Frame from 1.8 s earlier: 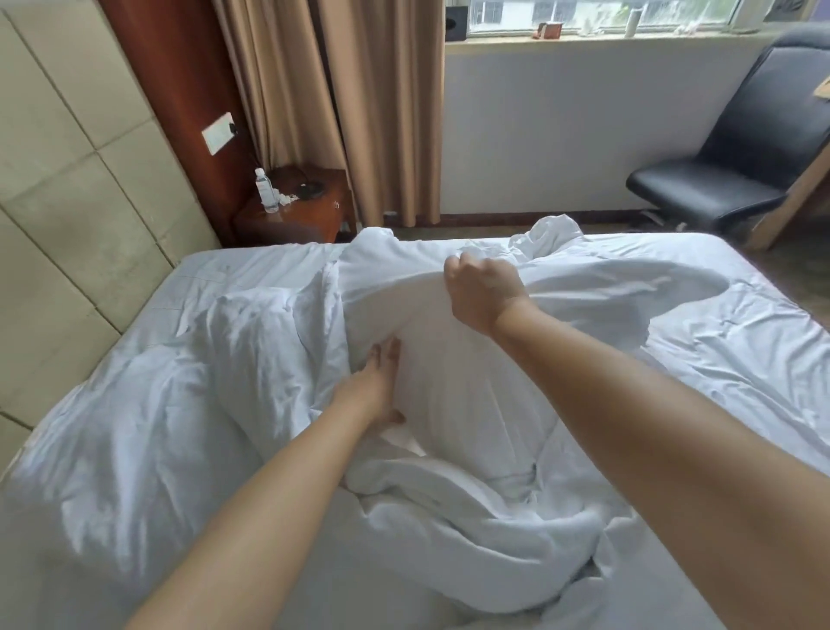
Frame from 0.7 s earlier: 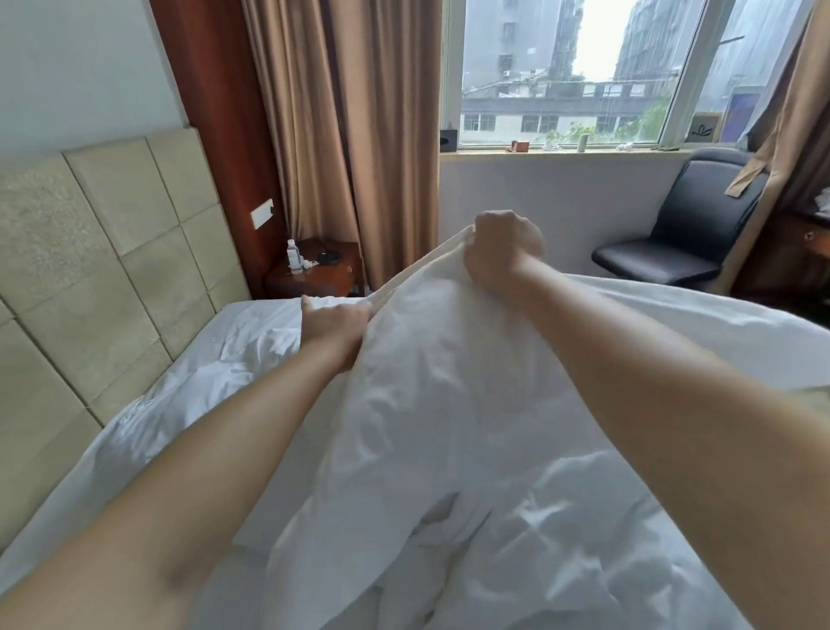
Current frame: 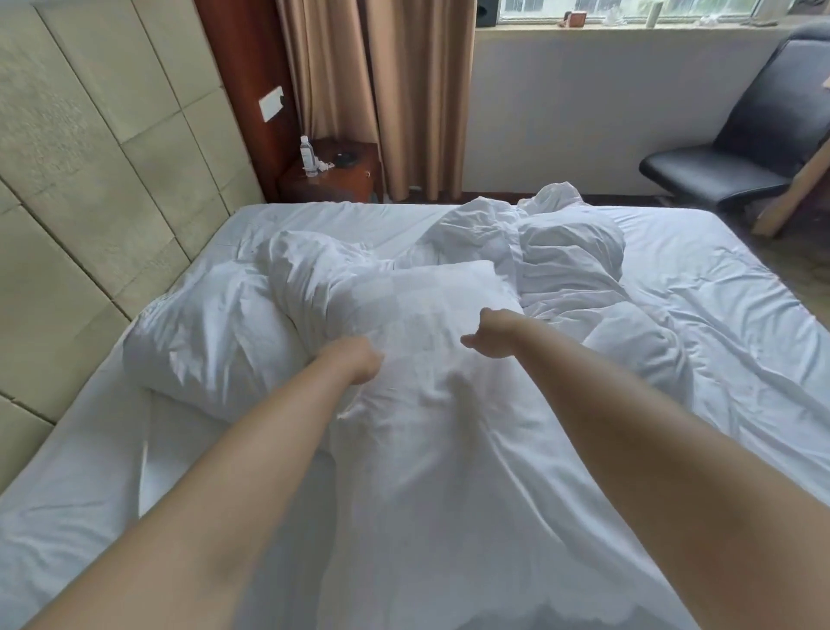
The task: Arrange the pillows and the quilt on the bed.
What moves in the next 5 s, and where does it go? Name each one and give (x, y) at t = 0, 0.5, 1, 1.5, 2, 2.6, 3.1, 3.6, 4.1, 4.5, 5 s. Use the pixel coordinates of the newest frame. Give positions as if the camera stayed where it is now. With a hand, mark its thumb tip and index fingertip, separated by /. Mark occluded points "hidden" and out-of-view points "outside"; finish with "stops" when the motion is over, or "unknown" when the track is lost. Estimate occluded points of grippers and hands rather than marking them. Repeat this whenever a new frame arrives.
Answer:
white pillow: (447, 448) (451, 459) (431, 491) outside outside outside outside (36, 337) (55, 348) stops
left hand: (378, 351)/(356, 351) (388, 393)/(368, 410) (348, 351)/(346, 365) (42, 377)/(79, 381) outside outside outside (27, 306)/(24, 304) (78, 334)/(60, 302) (61, 326)/(50, 302) (54, 329)/(52, 301)
right hand: (466, 335)/(489, 322) (476, 373)/(491, 364) (494, 354)/(497, 337) (291, 430)/(309, 417) (48, 381)/(78, 362) (28, 295)/(43, 298) (2, 261)/(17, 255) (100, 323)/(101, 313) (106, 338)/(112, 320) (98, 333)/(94, 317) (110, 334)/(114, 319)

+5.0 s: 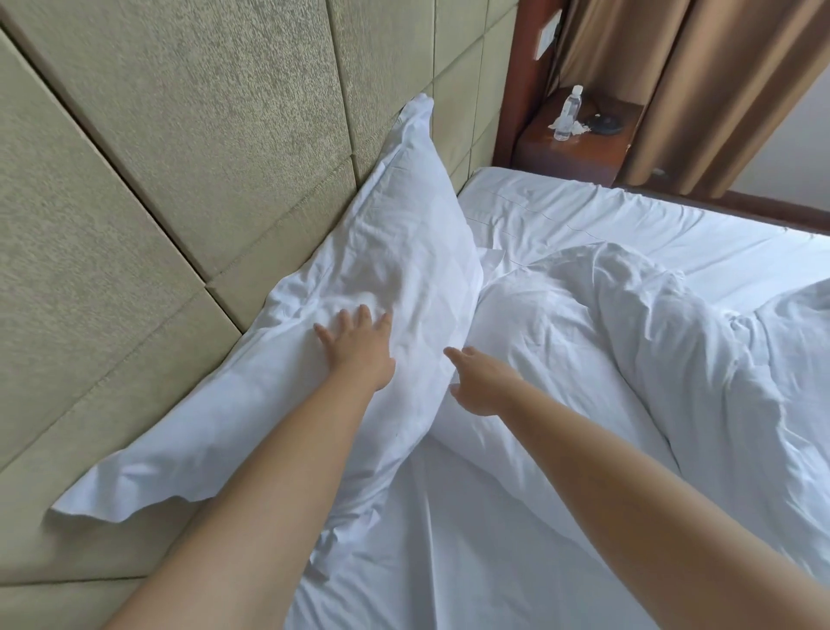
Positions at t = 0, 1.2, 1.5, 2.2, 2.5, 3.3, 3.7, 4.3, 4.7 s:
white quilt: (713, 383) (713, 383) (713, 383) (713, 383) outside outside outside outside outside
left hand: (389, 352)/(385, 306) (709, 532)/(688, 485) (754, 542)/(731, 492) outside outside outside outside (666, 595)/(715, 533) (616, 570)/(601, 554)
right hand: (455, 379)/(447, 348) (829, 560)/(803, 500) outside outside unknown

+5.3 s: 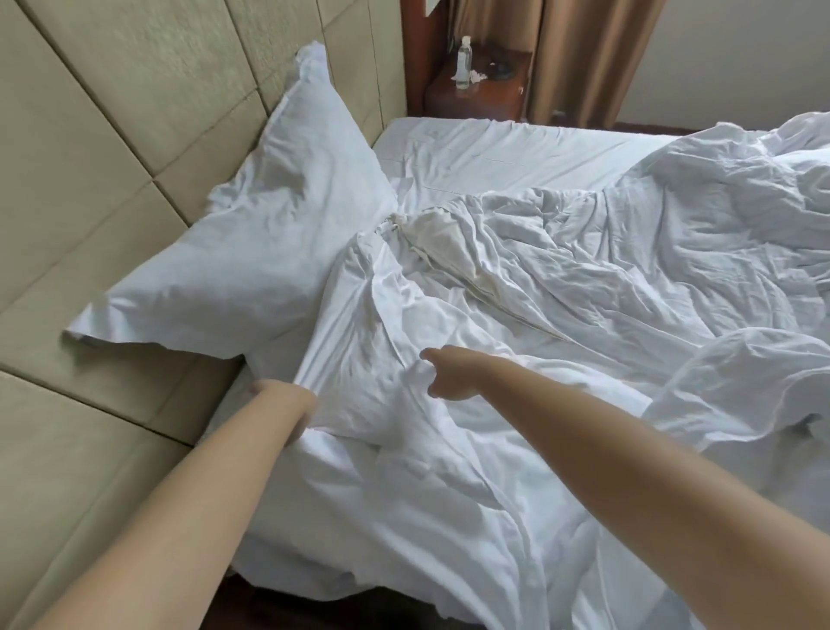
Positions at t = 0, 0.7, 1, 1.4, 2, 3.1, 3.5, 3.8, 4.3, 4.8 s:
white quilt: (597, 325) (570, 358) (586, 351) (562, 342) (551, 345) (614, 319) (614, 319) (614, 319) (614, 319) (612, 336)
left hand: (284, 433)/(284, 411) (423, 391)/(368, 357) (389, 392)/(389, 348) (262, 403)/(263, 393) (191, 433)/(205, 425) (531, 395)/(527, 366) (683, 416)/(679, 396) (800, 439)/(806, 417) outside outside/(727, 544)
right hand: (434, 382)/(422, 349) (448, 444)/(443, 421) (459, 447)/(459, 427) (383, 431)/(385, 394) (340, 443)/(340, 411) (648, 432)/(631, 367) outside/(813, 423) outside outside outside

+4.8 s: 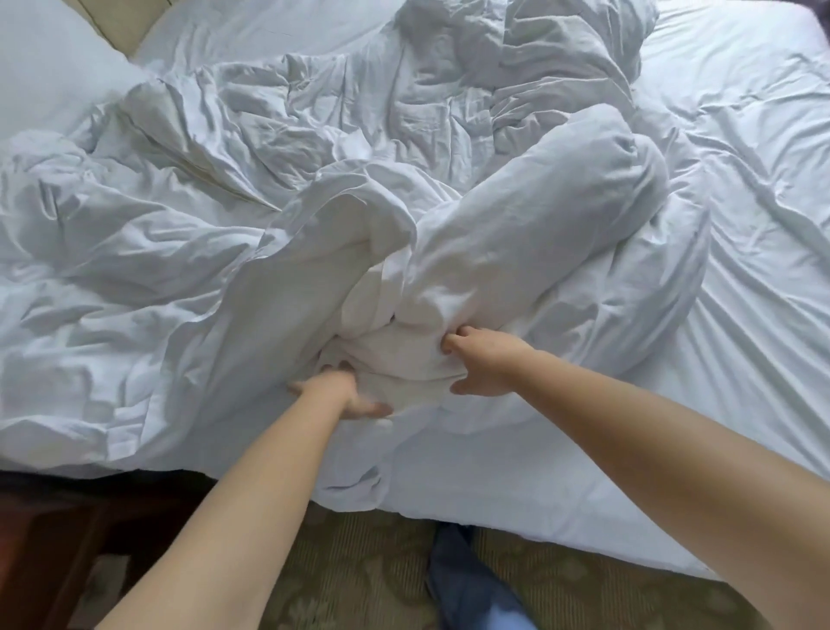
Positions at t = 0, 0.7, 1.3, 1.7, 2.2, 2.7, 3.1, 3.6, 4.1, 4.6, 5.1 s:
white quilt: (350, 208) (365, 213) (517, 197) (754, 276) outside outside outside outside (452, 265) stops
left hand: (399, 412)/(340, 367) (588, 431)/(544, 398) unknown
right hand: (449, 384)/(443, 343) (644, 542)/(598, 393) outside unknown

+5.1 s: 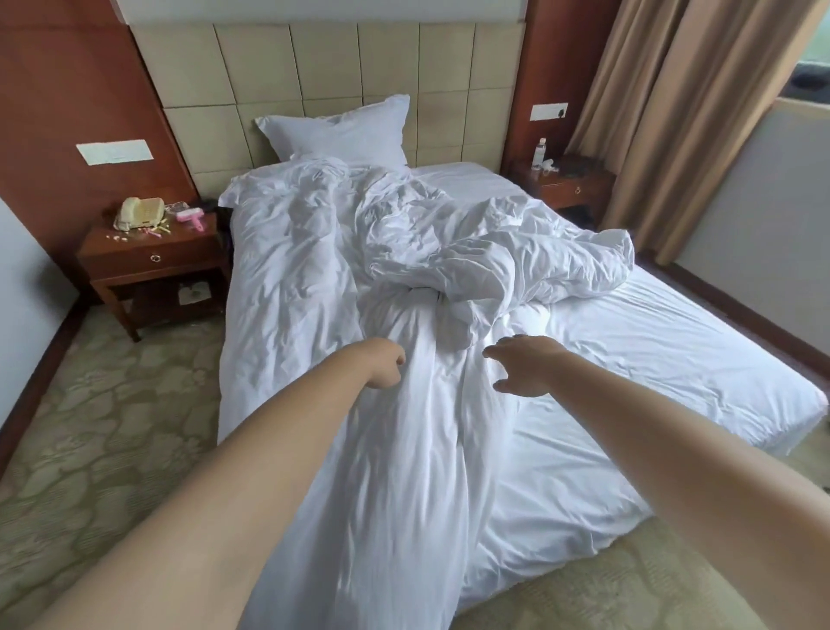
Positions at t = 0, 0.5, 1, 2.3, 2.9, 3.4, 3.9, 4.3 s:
white quilt: (396, 299) (396, 299) (396, 299) (450, 297) (544, 318) (591, 316) (620, 311) (731, 332)
left hand: (388, 367)/(402, 356) (422, 289)/(421, 293) (440, 282)/(439, 280) (635, 340)/(620, 286) outside outside outside outside
right hand: (490, 378)/(479, 346) (488, 277)/(477, 265) (463, 288)/(445, 269) (721, 287)/(686, 286) outside outside outside outside

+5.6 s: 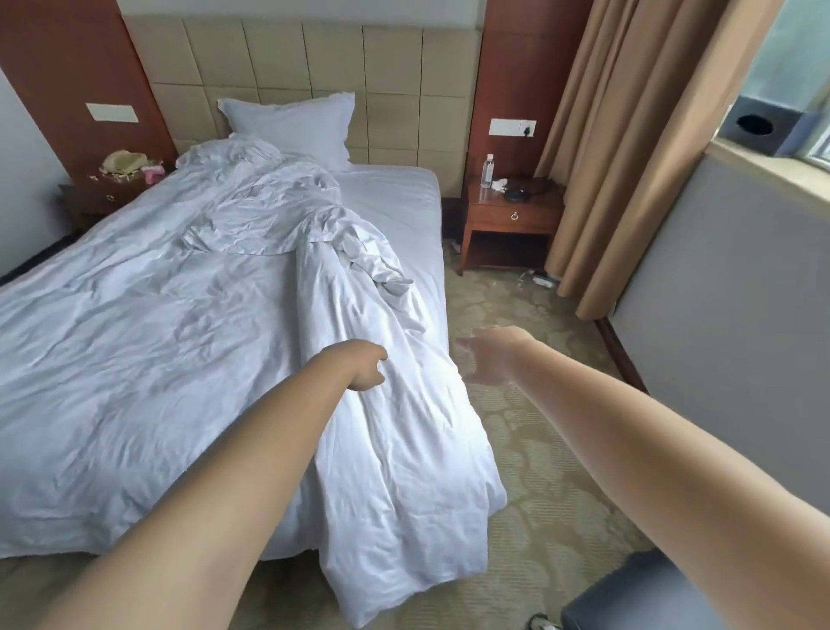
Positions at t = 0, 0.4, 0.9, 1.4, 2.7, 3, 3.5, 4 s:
white quilt: (240, 318) (240, 318) (240, 318) (240, 318) (240, 318) (243, 296) (256, 295) (241, 311)
left hand: (381, 373)/(383, 350) (407, 286)/(400, 275) (428, 227)/(416, 224) (401, 190)/(389, 188) (336, 206)/(338, 214) (358, 194)/(356, 196) (382, 198)/(379, 203) (345, 199)/(339, 210)
right hand: (459, 372)/(454, 339) (478, 293)/(473, 268) (479, 214)/(466, 201) (434, 182)/(421, 173) (358, 187)/(344, 188) (365, 185)/(351, 187) (385, 176)/(373, 179) (358, 187)/(345, 189)

